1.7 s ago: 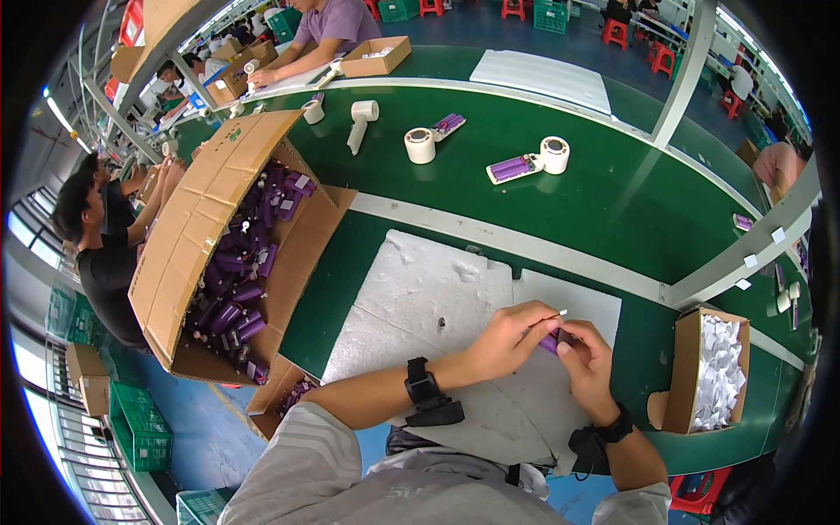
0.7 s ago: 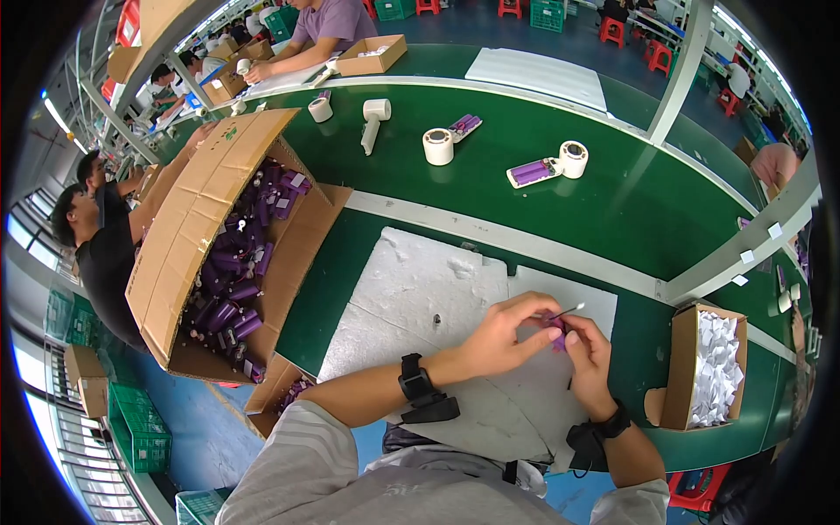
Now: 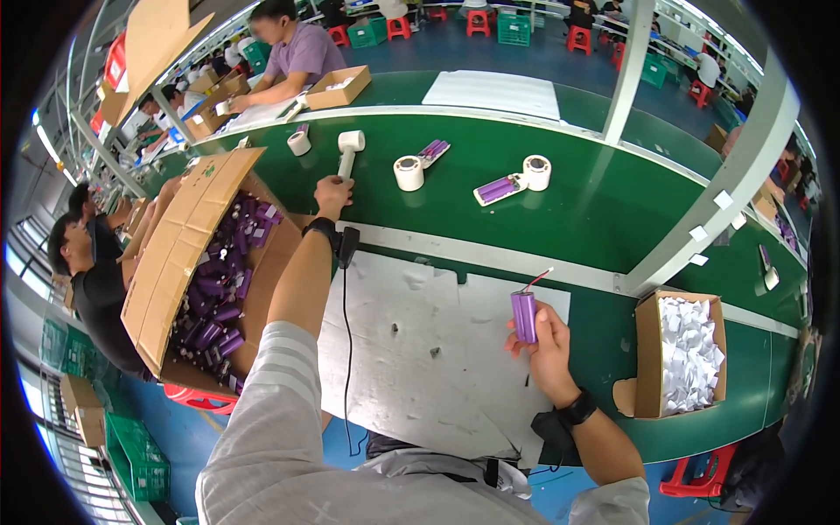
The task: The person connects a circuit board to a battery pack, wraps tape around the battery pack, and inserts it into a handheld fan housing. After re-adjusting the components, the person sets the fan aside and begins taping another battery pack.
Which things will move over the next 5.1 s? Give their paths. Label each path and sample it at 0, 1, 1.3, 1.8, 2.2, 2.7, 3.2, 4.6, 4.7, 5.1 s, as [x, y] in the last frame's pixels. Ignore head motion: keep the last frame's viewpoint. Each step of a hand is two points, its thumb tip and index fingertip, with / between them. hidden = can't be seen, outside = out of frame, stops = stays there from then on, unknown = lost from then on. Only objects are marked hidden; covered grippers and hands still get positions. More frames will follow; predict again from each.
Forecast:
purple battery pack: [525, 318] [541, 314] [539, 325] [533, 351] [521, 355] [516, 361] [517, 363] [537, 349] stops
cream handheld fan housing: [348, 156] [503, 299] [508, 311] [491, 309] [491, 315] [491, 322] [490, 324] [498, 327] stops
small green circuit board: hidden hidden [492, 314] [486, 327] [487, 335] [483, 340] [489, 345] hidden hidden [473, 324]
left hand: [350, 176]/[337, 173] [494, 360]/[501, 346] [493, 353]/[497, 338] [491, 337]/[495, 326] [492, 345]/[500, 333] [483, 353]/[495, 338] [485, 345]/[497, 342] [498, 332]/[496, 335] stops
right hand: [546, 306]/[521, 300] [517, 318]/[522, 315] [520, 324]/[533, 317] [512, 341]/[525, 333] [502, 345]/[512, 339] [501, 353]/[509, 345] [501, 359]/[508, 347] [513, 338]/[517, 328] [511, 337]/[515, 327] [507, 342]/[507, 333]

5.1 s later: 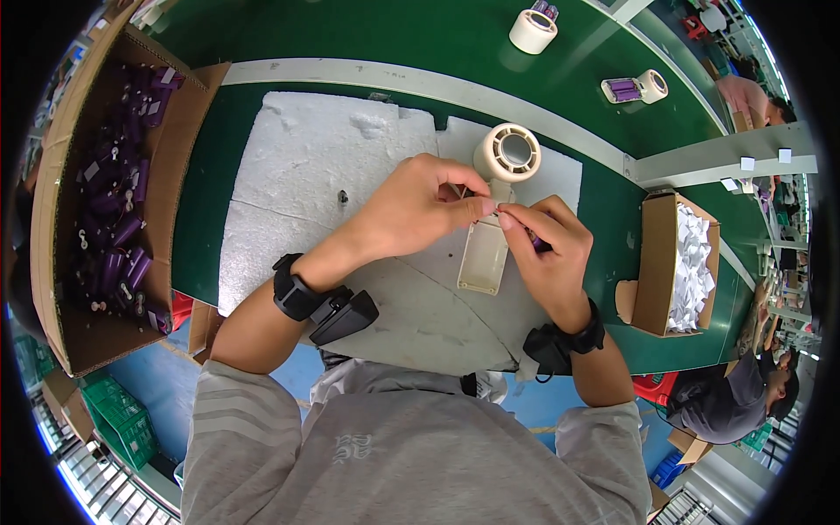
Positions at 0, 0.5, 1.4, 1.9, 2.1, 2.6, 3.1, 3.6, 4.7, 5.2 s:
small green circuit board: [462, 193] [460, 194] [463, 194] [464, 200] [466, 199] [474, 199] [478, 198] [480, 196] [494, 204] [504, 210]
left hand: [492, 206]/[484, 206] [488, 208]/[485, 206] [482, 209]/[482, 206] [484, 218]/[485, 212] [487, 220]/[491, 212] [469, 224]/[492, 202] [472, 224]/[493, 195] [474, 222]/[487, 192] [469, 212]/[491, 185] [475, 214]/[493, 197]
right hand: [504, 220]/[507, 208] [504, 217]/[508, 210] [518, 233]/[505, 206] [501, 229]/[500, 218] [497, 226]/[499, 220] [496, 228]/[494, 215] [493, 228]/[496, 218] [494, 228]/[496, 217] [491, 217]/[506, 187] [495, 218]/[509, 184]

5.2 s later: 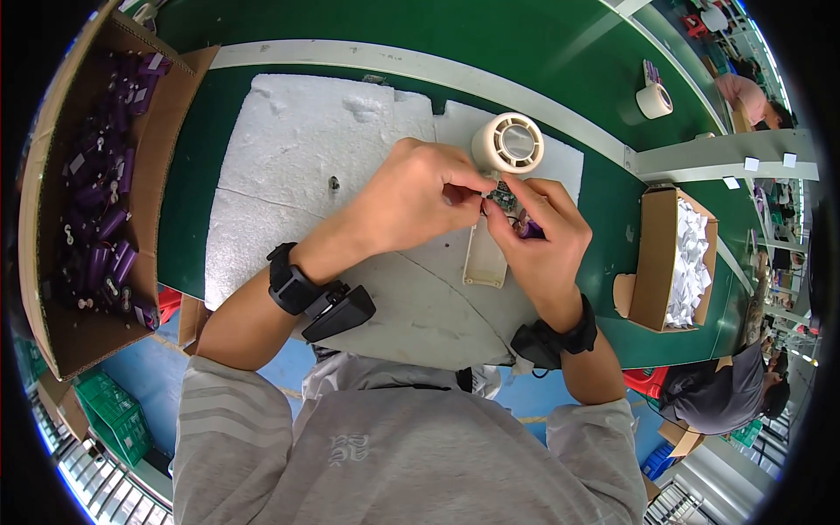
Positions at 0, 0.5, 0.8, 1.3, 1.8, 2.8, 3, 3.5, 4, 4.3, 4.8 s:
purple battery pack: [529, 227] [536, 219] [540, 221] [542, 225] [540, 225] [535, 233] [542, 228] [532, 259] [532, 248] [536, 239] [530, 246]
cream handheld fan housing: [497, 192] [497, 192] [498, 192] [496, 193] [497, 192] [493, 195] [496, 197] [492, 181] [486, 175] stops
small green circuit board: [503, 198] [500, 189] [496, 190] [497, 200] [495, 198] [492, 196] [498, 199] [498, 193] [484, 181] [483, 183] [483, 188]
left hand: [472, 202]/[491, 184] [481, 216]/[500, 181] [477, 211]/[493, 176] [477, 218]/[495, 184] [476, 214]/[490, 185] [475, 212]/[491, 185] [484, 202]/[504, 192] [480, 196]/[507, 187] [469, 195]/[495, 177] [471, 196]/[493, 175] [478, 206]/[497, 177]
right hand: [492, 206]/[508, 171] [498, 196]/[513, 171] [505, 200]/[515, 187] [507, 209]/[513, 192] [505, 204]/[511, 185] [504, 205]/[510, 189] [506, 206]/[516, 188] [508, 268]/[510, 209] [550, 300]/[502, 201] [553, 284]/[510, 198] [536, 302]/[504, 190]

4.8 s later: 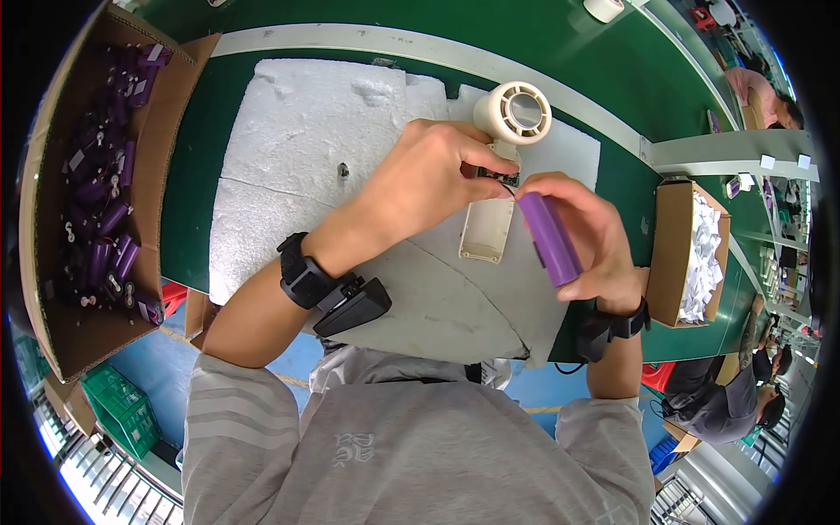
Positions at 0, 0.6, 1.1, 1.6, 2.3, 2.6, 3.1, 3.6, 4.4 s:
purple battery pack: [550, 239] [496, 236] [492, 227] [489, 221] [481, 219] [488, 213] [493, 257] [491, 243] [617, 46]
cream handheld fan housing: [501, 165] [501, 157] [501, 154] [495, 156] [489, 162] [499, 153] [506, 186] [497, 178] [626, 20]
small green circuit board: [500, 177] [510, 182] [510, 183] [504, 180] [497, 177] [496, 176] [505, 200] [511, 185] hidden
left hand: [495, 196]/[515, 166] [496, 181]/[513, 166] [500, 179]/[515, 167] [498, 178]/[514, 172] [483, 218]/[515, 174] [486, 214]/[518, 175] [490, 232]/[523, 183] [492, 218]/[521, 176] [157, 101]/[141, 94]
right hand: [557, 299]/[523, 179] [488, 279]/[507, 227] [487, 267]/[501, 224] [489, 260]/[504, 220] [476, 255]/[508, 194] [479, 245]/[510, 184] [506, 214]/[513, 207] [500, 261]/[509, 200] [526, 178]/[525, 171]

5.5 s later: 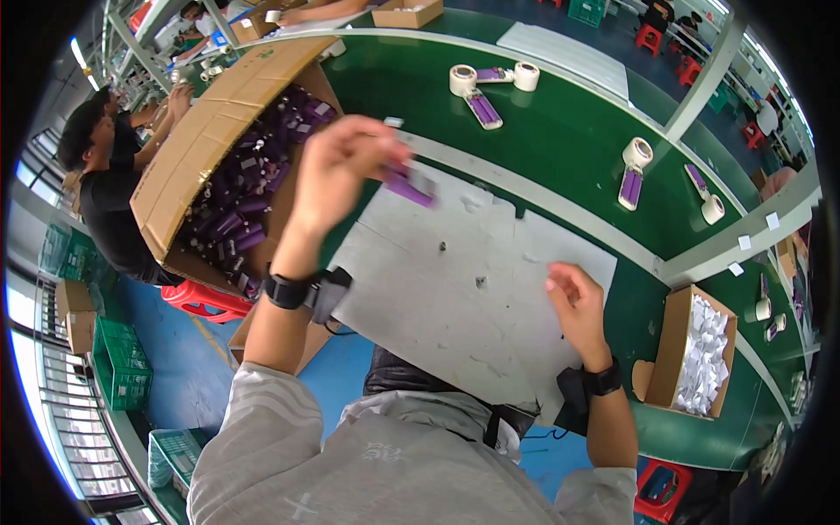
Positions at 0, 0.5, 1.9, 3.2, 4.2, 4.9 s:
purple battery pack: [409, 186] [574, 277] [572, 278] [560, 275] [557, 279] [548, 245]
left hand: [386, 139]/[392, 136] [573, 264]/[581, 255] [570, 273]/[573, 268] [563, 273]/[568, 271] [564, 283]/[568, 270] [544, 226]/[558, 250]
right hand: [546, 280]/[547, 266] [556, 290]/[577, 265] [559, 296]/[556, 299] [549, 296]/[545, 298] [545, 299]/[544, 296] [717, 301]/[712, 314]

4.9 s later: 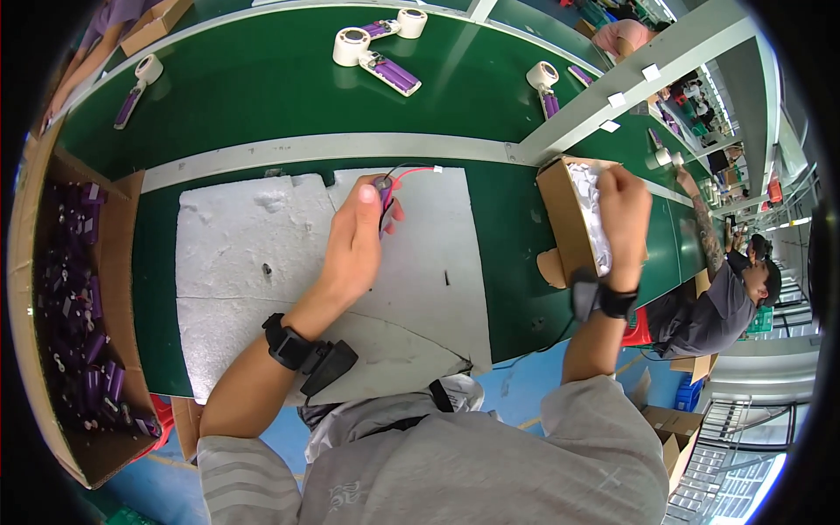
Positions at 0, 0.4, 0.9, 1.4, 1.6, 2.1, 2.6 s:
purple battery pack: [383, 199] [397, 201] [405, 199] [377, 199] [376, 194] [380, 197] [382, 187]
left hand: [367, 184]/[397, 195] [379, 186]/[410, 196] [392, 188]/[415, 202] [344, 166]/[388, 176] [339, 163]/[380, 167] [368, 171]/[382, 165] [378, 178]/[385, 166]
right hand: [604, 168]/[601, 180] [581, 213]/[585, 214] [573, 206]/[576, 203] [435, 213]/[435, 177] [377, 229]/[383, 168] [378, 224]/[384, 176] [388, 218]/[389, 179]

